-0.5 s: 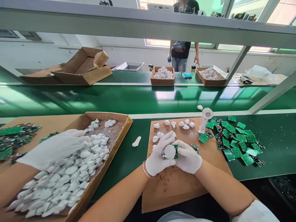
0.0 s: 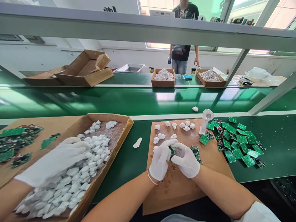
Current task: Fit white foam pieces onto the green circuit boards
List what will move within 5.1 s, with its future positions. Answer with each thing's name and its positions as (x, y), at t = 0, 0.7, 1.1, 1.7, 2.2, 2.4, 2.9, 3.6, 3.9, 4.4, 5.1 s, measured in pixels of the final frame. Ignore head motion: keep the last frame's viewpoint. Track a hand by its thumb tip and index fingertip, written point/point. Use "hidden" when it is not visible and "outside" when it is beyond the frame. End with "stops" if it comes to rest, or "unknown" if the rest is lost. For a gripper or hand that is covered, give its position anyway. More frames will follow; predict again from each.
left hand: (167, 145)/(175, 141) (167, 144)/(175, 142) (169, 145)/(177, 145) (169, 144)/(176, 142) (168, 146)/(173, 139) (169, 147)/(173, 139) (175, 155)/(174, 144) (177, 160)/(180, 144) (175, 154)/(175, 143) (176, 155)/(173, 147) (167, 142)/(171, 141)
right hand: (170, 159)/(169, 150) (168, 162)/(169, 152) (167, 163)/(167, 154) (166, 162)/(165, 153) (171, 153)/(169, 148) (171, 151)/(170, 146) (176, 150)/(174, 153) (175, 145)/(178, 155) (175, 149)/(174, 149) (174, 160)/(173, 151) (167, 156)/(165, 144)

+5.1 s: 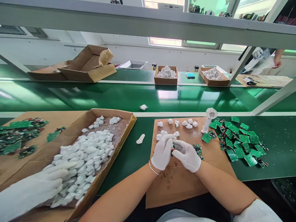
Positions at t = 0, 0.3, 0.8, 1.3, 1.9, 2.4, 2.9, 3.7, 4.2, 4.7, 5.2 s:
left hand: (171, 139)/(175, 138) (169, 142)/(175, 139) (170, 141)/(178, 141) (173, 144)/(178, 140) (168, 141)/(177, 139) (170, 144)/(177, 140) (173, 147)/(177, 137) (174, 146)/(175, 139) (175, 147)/(176, 140) (174, 149)/(176, 142) (175, 147)/(178, 145)
right hand: (171, 152)/(169, 141) (171, 154)/(167, 143) (170, 159)/(167, 150) (170, 158)/(169, 143) (174, 149)/(171, 148) (173, 151)/(171, 143) (179, 147)/(174, 143) (174, 153)/(178, 136) (179, 148)/(181, 140) (177, 149)/(175, 149) (179, 157)/(188, 162)

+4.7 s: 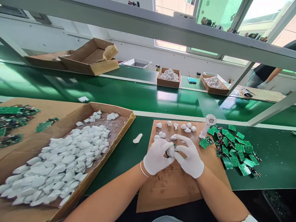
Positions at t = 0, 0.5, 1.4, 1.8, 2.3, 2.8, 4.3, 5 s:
green circuit board with white foam: (171, 150) (172, 151) (172, 152) (171, 150) (170, 148) (172, 149) (174, 159) (174, 159)
left hand: (172, 152)/(175, 145) (173, 150)/(177, 148) (174, 151)/(172, 153) (174, 149)/(174, 146) (172, 148)/(173, 145) (177, 151)/(175, 143) (178, 158)/(182, 149) (179, 159)/(183, 150)
right hand: (175, 152)/(173, 152) (177, 160)/(185, 166) (174, 163)/(181, 170) (173, 165)/(180, 172) (171, 169)/(180, 178) (181, 151)/(186, 139) (171, 149)/(172, 157) (175, 149)/(176, 158)

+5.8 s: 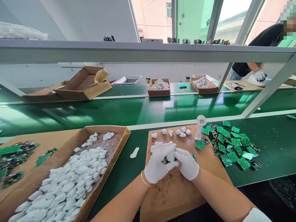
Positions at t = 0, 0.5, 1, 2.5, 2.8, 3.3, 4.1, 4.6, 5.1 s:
green circuit board with white foam: (169, 157) (162, 160) (163, 156) (161, 161) (168, 162) (156, 121) (100, 131) stops
green circuit board: (193, 156) (193, 156) (193, 156) (193, 156) (193, 156) (188, 150) (179, 148) (163, 145) (162, 142)
white foam piece: (170, 144) (170, 144) (170, 144) (170, 144) (170, 144) (170, 144) (170, 144) (173, 139) (177, 140)
left hand: (177, 161)/(177, 146) (176, 161)/(175, 149) (173, 158)/(172, 143) (175, 160)/(176, 149) (175, 162)/(175, 153) (161, 119)/(156, 119) (178, 153)/(178, 135) (170, 147)/(167, 138) (168, 145)/(164, 137)
right hand: (174, 152)/(176, 162) (172, 155)/(173, 161) (172, 151)/(173, 158) (170, 152)/(174, 158) (171, 151)/(172, 155) (183, 154)/(184, 149) (180, 144)/(182, 142) (174, 142)/(173, 142) unknown

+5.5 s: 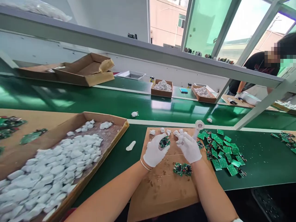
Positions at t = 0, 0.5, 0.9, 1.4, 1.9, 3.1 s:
green circuit board: (165, 142) (167, 144) (168, 145) (169, 147) (169, 150) (171, 150)
white foam piece: (179, 140) (177, 148) (175, 146) (177, 147) (176, 149) (176, 150)
left hand: (168, 145)/(167, 135) (170, 147)/(168, 137) (171, 152)/(166, 135) (170, 150)/(171, 141) (174, 155)/(174, 141) (175, 155)/(176, 139)
right hand: (182, 137)/(180, 136) (175, 142)/(175, 141) (175, 143)/(174, 139) (171, 151)/(172, 144) (174, 146)/(173, 148) (178, 142)/(174, 143)

